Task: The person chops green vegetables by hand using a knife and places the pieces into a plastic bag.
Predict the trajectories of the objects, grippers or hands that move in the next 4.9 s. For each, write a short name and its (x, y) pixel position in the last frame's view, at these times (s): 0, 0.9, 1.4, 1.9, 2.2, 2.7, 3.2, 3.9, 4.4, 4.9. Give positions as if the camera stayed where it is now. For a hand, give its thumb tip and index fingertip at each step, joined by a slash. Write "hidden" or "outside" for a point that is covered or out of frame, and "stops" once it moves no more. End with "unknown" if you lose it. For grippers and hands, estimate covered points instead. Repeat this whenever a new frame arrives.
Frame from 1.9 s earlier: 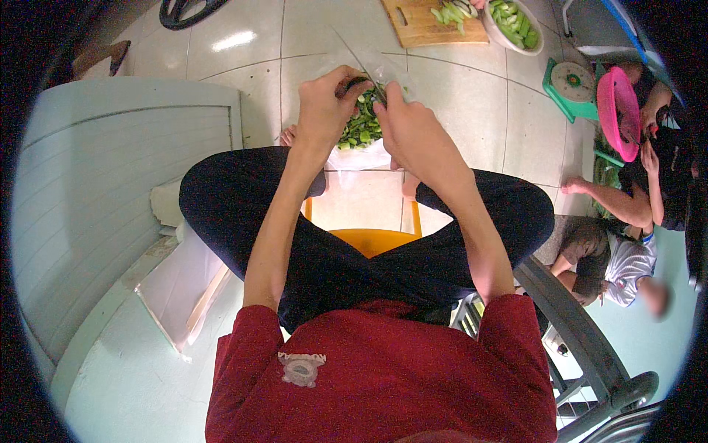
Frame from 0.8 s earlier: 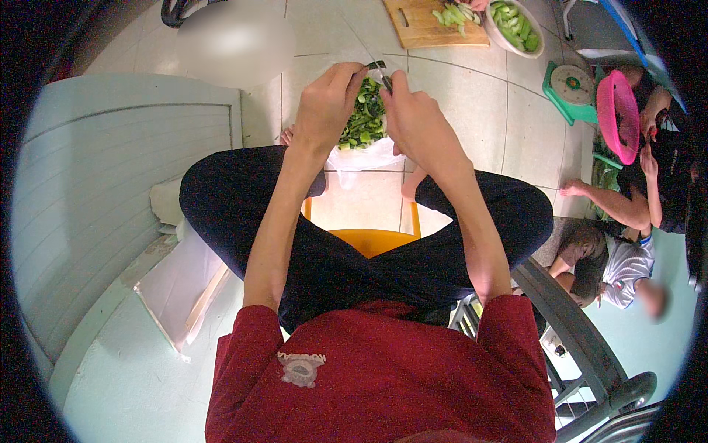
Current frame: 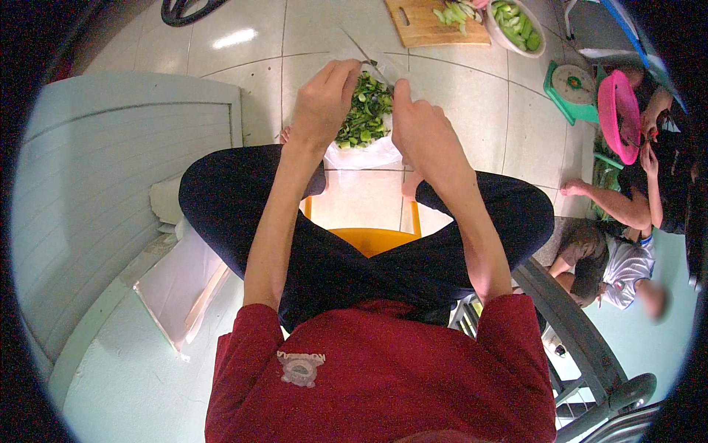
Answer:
knife with dark handle: (381, 74) (385, 64) (386, 63) (386, 69) (387, 80) (412, 105) (394, 80) (391, 74) (406, 88) (385, 75)
green vegetable strip: (365, 63) (373, 70) (381, 71) (376, 71) (369, 67) (355, 62) (376, 71) (377, 68) (358, 57) (374, 69)
left hand: (356, 74)/(356, 65) (366, 82)/(365, 72) (372, 83)/(373, 73) (370, 82)/(369, 71) (363, 77)/(359, 68) (349, 71)/(346, 64) (369, 80)/(366, 71) (369, 81)/(366, 74) (354, 64)/(349, 59) (367, 77)/(364, 69)
right hand: (404, 120)/(408, 86) (390, 95)/(401, 102) (390, 99)/(404, 99) (393, 102)/(405, 102) (397, 105)/(409, 108) (430, 138)/(441, 142) (403, 105)/(413, 107) (397, 101)/(410, 100) (410, 111)/(421, 106) (390, 107)/(400, 95)

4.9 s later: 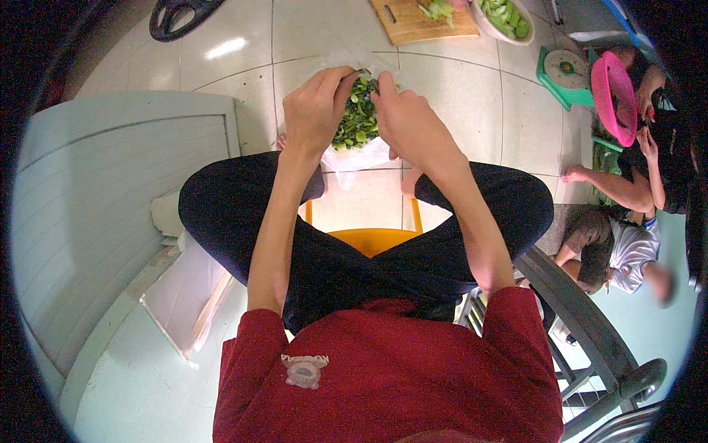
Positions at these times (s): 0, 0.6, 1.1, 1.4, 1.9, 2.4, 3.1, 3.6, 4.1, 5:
knife with dark handle: (371, 75) (382, 98) (395, 70) (368, 72) (370, 83) (372, 84) (388, 102) (391, 66) (368, 68) (380, 94)
green vegetable strip: (360, 71) (341, 66) (331, 66) (353, 70) (352, 71) (337, 68) (332, 66) (328, 64) (345, 69) (339, 67)
left hand: (353, 79)/(349, 72) (337, 73)/(332, 68) (337, 71)/(335, 66) (350, 78)/(348, 72) (347, 80)/(345, 73) (339, 72)/(337, 70) (335, 71)/(332, 70) (331, 69)/(325, 70) (348, 74)/(343, 72) (339, 74)/(333, 72)
right hand: (379, 107)/(388, 94) (392, 117)/(397, 115) (398, 91)/(409, 93) (374, 102)/(385, 93) (385, 122)/(388, 89) (390, 122)/(390, 92) (407, 123)/(404, 105) (410, 94)/(417, 86) (380, 92)/(391, 84) (391, 117)/(399, 105)

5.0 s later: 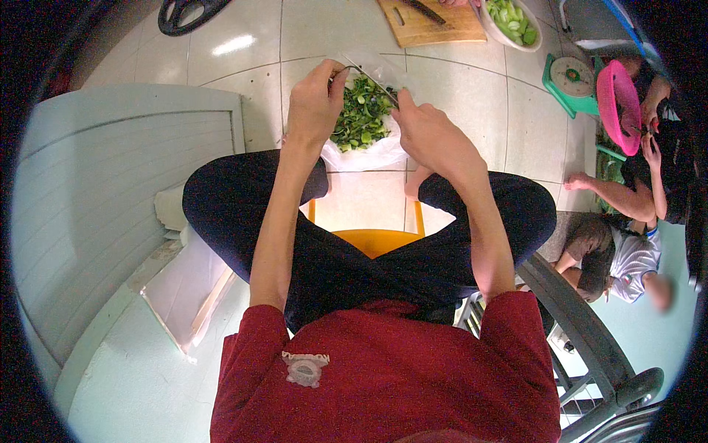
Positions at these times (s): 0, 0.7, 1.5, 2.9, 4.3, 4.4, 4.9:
knife with dark handle: (387, 95) (434, 76) (386, 79) (371, 68) (364, 63) stops
left hand: (347, 74)/(341, 72) (344, 72)/(338, 70) (358, 74)/(353, 71) (337, 62)/(348, 71) (347, 66)/(348, 59) stops
right hand: (397, 119)/(406, 107) (441, 103)/(452, 98) (402, 109)/(409, 99) (393, 84)/(408, 88) (383, 80)/(376, 63) (384, 81)/(370, 59) (381, 84)/(364, 61)

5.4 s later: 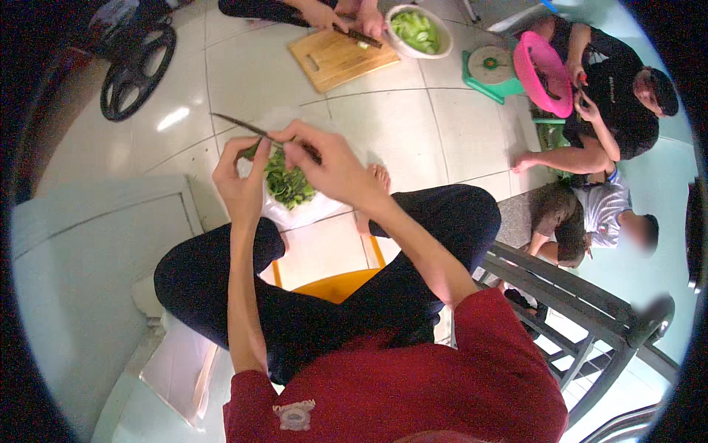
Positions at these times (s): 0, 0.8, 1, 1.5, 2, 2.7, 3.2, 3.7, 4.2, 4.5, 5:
knife with dark handle: (271, 136) (286, 123) (286, 128) (293, 126) (273, 137) (279, 136) (296, 111) (323, 122) (335, 119) (327, 98) (313, 112)
green vegetable strip: (251, 150) (238, 143) (220, 143) (227, 136) (247, 133) (251, 132) (247, 132) (257, 130) (242, 127) (244, 128) (260, 126)
left hand: (267, 144)/(262, 142) (256, 136)/(250, 140) (227, 134)/(226, 136) (224, 136)/(234, 138) (242, 134)/(250, 140) (249, 138)/(257, 143) (245, 134)/(256, 127) (259, 137)/(258, 127) (248, 131)/(246, 126) (247, 130)/(248, 128) (258, 133)/(258, 131)
right hand: (290, 149)/(280, 139) (296, 133)/(294, 121) (289, 142)/(301, 123) (302, 139)/(322, 141) (290, 149)/(301, 150) (290, 145)/(308, 144) (311, 126)/(320, 131) (338, 129)/(350, 124) (336, 123)/(350, 124) (336, 116)/(354, 120) (325, 128)/(342, 129)

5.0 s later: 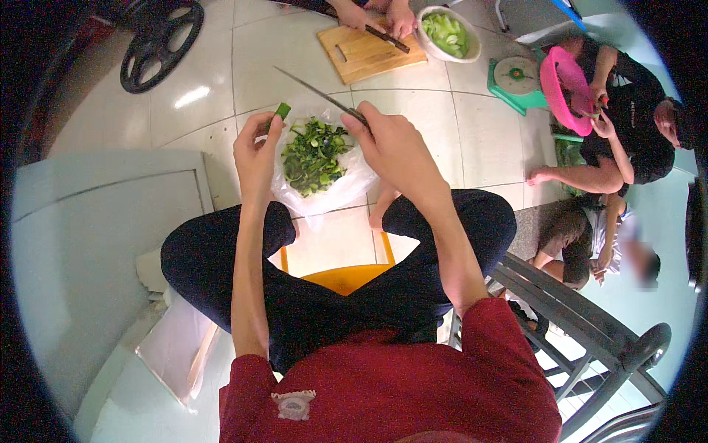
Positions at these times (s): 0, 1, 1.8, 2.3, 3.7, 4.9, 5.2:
knife with dark handle: (336, 103) (335, 117) (329, 123) (332, 123) (307, 117) stops
green vegetable strip: (281, 113) (271, 119) (269, 120) (274, 117) (286, 115) (301, 119) (301, 118)
left hand: (278, 119)/(278, 117) (266, 117)/(282, 127) (269, 117)/(279, 127) (272, 118)/(281, 124) (287, 119)/(283, 117) (300, 132)/(297, 121) (297, 132)/(295, 120)
right hand: (347, 120)/(363, 124) (337, 128)/(354, 127) (334, 133)/(351, 130) (334, 133)/(354, 134) (317, 144)/(329, 139) (316, 145)/(333, 141) (321, 147)/(337, 144)

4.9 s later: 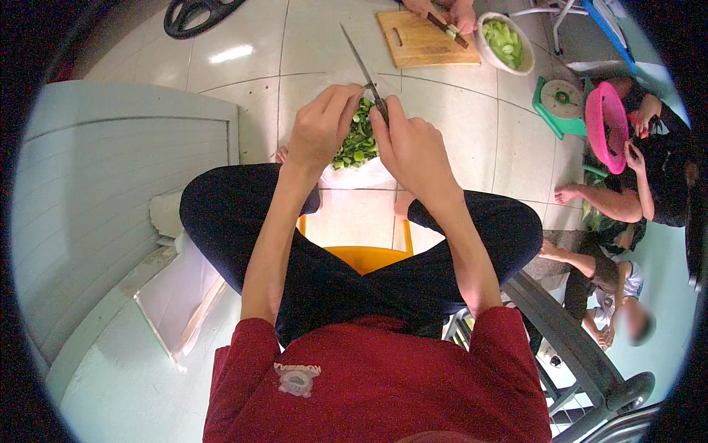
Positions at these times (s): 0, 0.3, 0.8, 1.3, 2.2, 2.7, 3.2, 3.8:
knife with dark handle: (372, 86) (372, 90) (375, 106) (385, 119) (386, 88) (383, 89) (379, 91) (389, 92)
green vegetable strip: (364, 87) (363, 87) (358, 86) (357, 86) (377, 96) (376, 98) (373, 89) (351, 88)
left hand: (359, 100)/(359, 88) (356, 99)/(358, 88) (352, 96)/(351, 87) (351, 93)/(348, 84) (366, 103)/(364, 94) (371, 108)/(370, 98) (366, 99)/(362, 91) (353, 88)/(348, 88)
right hand: (374, 116)/(390, 117) (378, 120)/(393, 121) (387, 134)/(399, 134) (400, 150)/(411, 151) (391, 123)/(404, 119) (387, 125)/(399, 122) (383, 128)/(396, 124) (393, 124)/(409, 121)

